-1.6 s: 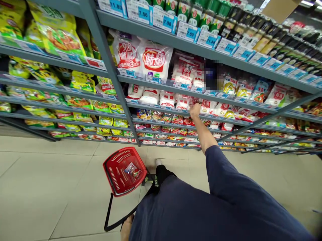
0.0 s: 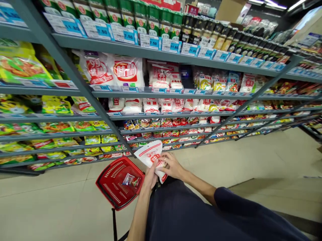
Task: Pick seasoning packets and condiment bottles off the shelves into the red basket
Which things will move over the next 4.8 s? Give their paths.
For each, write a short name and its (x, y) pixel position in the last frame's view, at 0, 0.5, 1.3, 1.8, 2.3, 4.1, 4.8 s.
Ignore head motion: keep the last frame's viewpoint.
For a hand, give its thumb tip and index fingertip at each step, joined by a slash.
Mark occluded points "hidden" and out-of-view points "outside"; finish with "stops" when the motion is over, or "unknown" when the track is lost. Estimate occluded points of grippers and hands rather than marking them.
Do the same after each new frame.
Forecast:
white seasoning pouch with red print: (152, 158) (148, 150) (162, 120) (169, 108) stops
small clear packet of white MSG: (166, 105) (167, 105) (191, 125) (187, 128) (185, 117) (164, 138) (153, 145)
left hand: (157, 157)/(158, 153) (148, 150)/(143, 148) unknown
right hand: (158, 169)/(157, 160) (166, 106)/(172, 105) (191, 127)/(191, 127) (187, 131)/(187, 131) (187, 119)/(186, 117) unknown

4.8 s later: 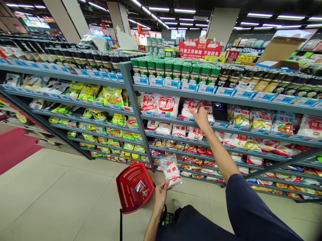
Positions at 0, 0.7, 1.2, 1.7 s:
small clear packet of white MSG: (171, 171) (172, 169) (215, 143) (210, 138)
left hand: (170, 180)/(173, 180) (169, 177)/(173, 176) (200, 148)/(201, 146) (198, 136)/(193, 133)
right hand: (189, 109)/(196, 111) (190, 137)/(197, 127) (219, 144)/(216, 144) (213, 135)/(213, 137)

